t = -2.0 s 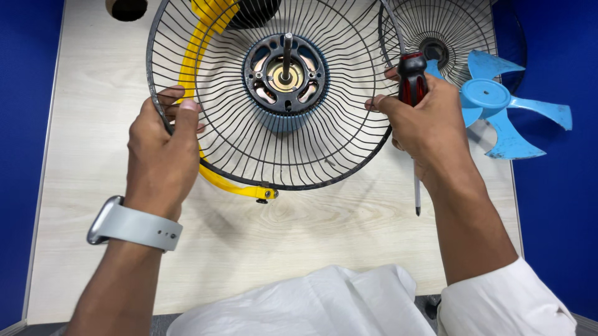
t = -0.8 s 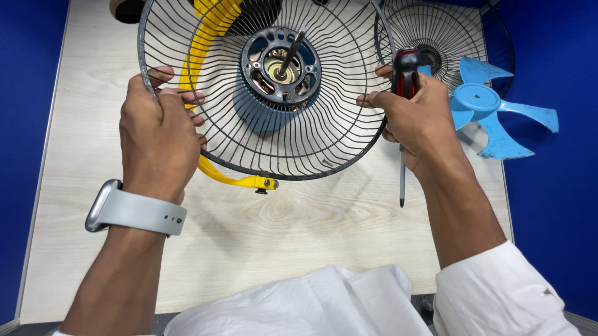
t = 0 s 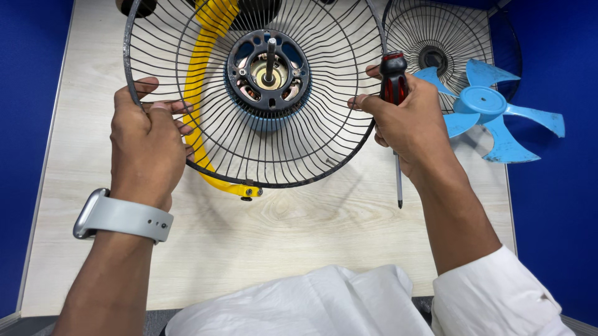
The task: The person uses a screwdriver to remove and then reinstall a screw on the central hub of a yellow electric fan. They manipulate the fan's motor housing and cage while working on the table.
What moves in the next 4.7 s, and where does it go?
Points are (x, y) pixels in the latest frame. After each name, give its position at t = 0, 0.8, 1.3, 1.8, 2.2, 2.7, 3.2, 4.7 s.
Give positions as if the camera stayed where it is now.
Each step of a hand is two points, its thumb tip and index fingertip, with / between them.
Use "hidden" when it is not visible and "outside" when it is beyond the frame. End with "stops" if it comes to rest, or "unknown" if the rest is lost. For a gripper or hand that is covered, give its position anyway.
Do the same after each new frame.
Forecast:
yellow fan with black wire cage: (265, 75) (264, 74) (264, 73) (263, 74) (263, 76) (264, 79) (258, 80) (250, 85)
left hand: (161, 106)/(159, 87) (248, 107)/(223, 65) (246, 109)/(218, 68) (249, 110)/(221, 67) (251, 113)/(223, 66) (220, 111)/(199, 67) (212, 112)/(191, 69) (190, 113)/(166, 76)
right hand: (353, 103)/(366, 77) (359, 93)/(391, 38) (363, 90)/(389, 31) (361, 96)/(387, 38) (357, 100)/(386, 41) (359, 99)/(383, 38) (357, 90)/(364, 45) (351, 97)/(357, 62)

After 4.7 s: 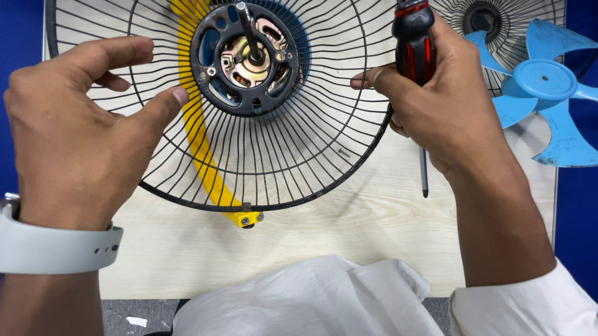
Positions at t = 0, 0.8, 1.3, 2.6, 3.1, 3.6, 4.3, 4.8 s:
red and black screwdriver: (417, 79) (424, 88) (414, 95) (414, 93) (410, 97) (406, 105) (405, 105) (401, 108)
small silver screw: (211, 71) (211, 71) (211, 62) stops
left hand: (176, 97)/(143, 51) (196, 72)/(180, 38) (195, 59)/(175, 45) (195, 48)/(171, 39) (201, 46)/(172, 49) (204, 46)/(173, 46) (205, 48)/(174, 46) (203, 49)/(177, 42)
right hand: (374, 75)/(384, 29) (374, 83)/(390, 31) (369, 90)/(385, 47) (369, 90)/(386, 62) (367, 93)/(385, 69) (363, 99)/(380, 73) (362, 100)/(380, 59) (356, 106)/(387, 43)

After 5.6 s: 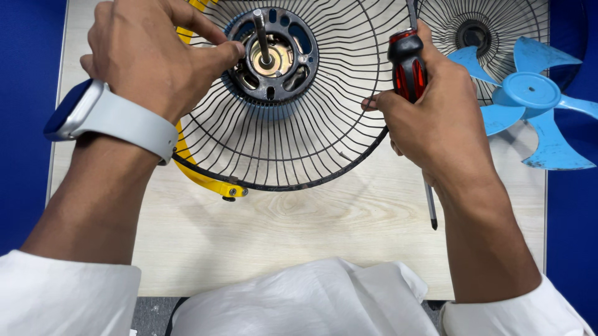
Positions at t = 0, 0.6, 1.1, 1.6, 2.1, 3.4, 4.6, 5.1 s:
red and black screwdriver: (412, 99) (414, 94) (472, 65) outside outside outside outside outside
left hand: (232, 52)/(213, 44) (227, 49)/(210, 43) (234, 53)/(221, 32) (235, 47)/(226, 37) (230, 52)/(222, 47) (234, 55)/(231, 49) stops
right hand: (377, 103)/(419, 27) (377, 98)/(413, 8) (430, 41)/(457, 23) outside outside outside outside unknown

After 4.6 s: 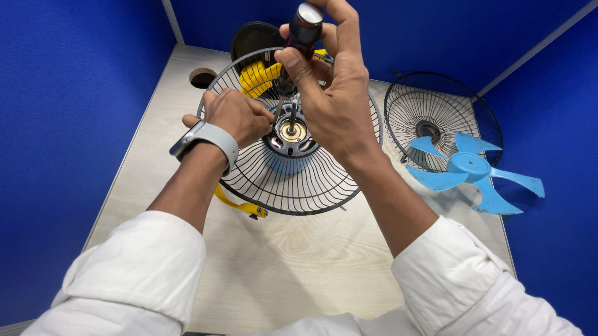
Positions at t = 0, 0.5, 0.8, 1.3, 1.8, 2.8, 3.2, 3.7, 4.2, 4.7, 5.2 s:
red and black screwdriver: (293, 63) (290, 60) (294, 59) (303, 75) (304, 82) (285, 71) (278, 69) (271, 64) (277, 61) (268, 63) (275, 58)
left hand: (269, 128)/(272, 127) (271, 132)/(271, 125) (276, 132)/(274, 126) (278, 130)/(279, 125) (277, 137)/(276, 125) (272, 130)/(277, 126) (272, 129)/(277, 124) (275, 128)/(277, 127) (278, 127)/(270, 132) (268, 124)/(264, 134) (274, 124)/(277, 127)
right hand: (283, 52)/(308, 10) (297, 45)/outside (287, 42)/outside (303, 69)/(313, 27) (310, 71)/(315, 11) (290, 42)/(290, 30) (286, 43)/(288, 18) (269, 42)/(270, 1) (275, 38)/outside (262, 63)/(254, 3) (264, 52)/(256, 2)

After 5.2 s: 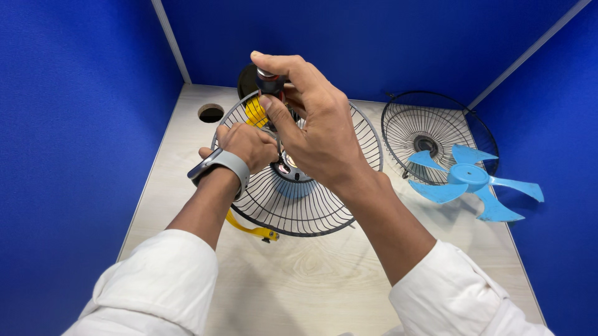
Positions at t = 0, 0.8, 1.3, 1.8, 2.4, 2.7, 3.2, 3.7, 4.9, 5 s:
red and black screwdriver: (273, 103) (280, 104) (286, 93) (288, 94) (289, 100) (294, 102) (298, 102) (291, 101) stops
left hand: (277, 154)/(280, 157) (288, 144)/(273, 155) (292, 159)/(284, 153) (283, 162)/(285, 154) (282, 164)/(283, 160) stops
right hand: (264, 98)/(255, 60) (267, 102)/(263, 66) (281, 92)/(277, 52) (274, 90)/(275, 50) (284, 93)/(281, 60) (281, 99)/(282, 59) (287, 99)/(295, 60) (277, 100)/(283, 61) (281, 93)/(278, 56) (279, 93)/(280, 58)

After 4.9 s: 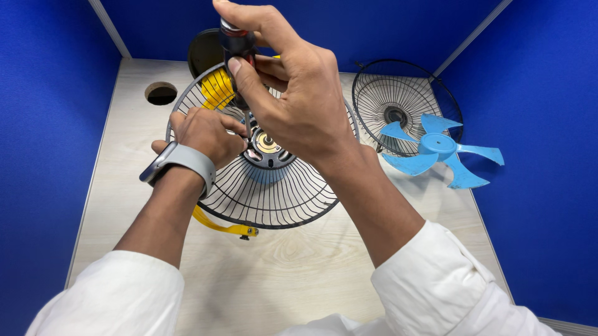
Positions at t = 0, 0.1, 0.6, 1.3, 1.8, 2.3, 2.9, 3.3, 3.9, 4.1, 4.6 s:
red and black screwdriver: (240, 70) (243, 67) (242, 69) (241, 65) (245, 64) (241, 64) (238, 66) (246, 63) (226, 65) (232, 53) (225, 57)
left hand: (247, 150)/(250, 142) (248, 150)/(248, 142) (248, 150)/(248, 144) (248, 150)/(248, 142) (246, 152)/(248, 143) (245, 151)/(248, 140) (244, 147)/(245, 144) (247, 145)/(246, 141) (250, 138)/(242, 143) (245, 141)/(246, 142) (244, 141)/(244, 143)
right hand: (233, 63)/(222, 13) (230, 62)/(225, 16) (220, 66)/(219, 22) (224, 61)/(219, 12) (233, 61)/(228, 20) (227, 57)/(222, 10) (218, 59)/(214, 4) (229, 52)/(227, 12) (207, 57)/outside (219, 48)/outside (206, 52)/(198, 5)

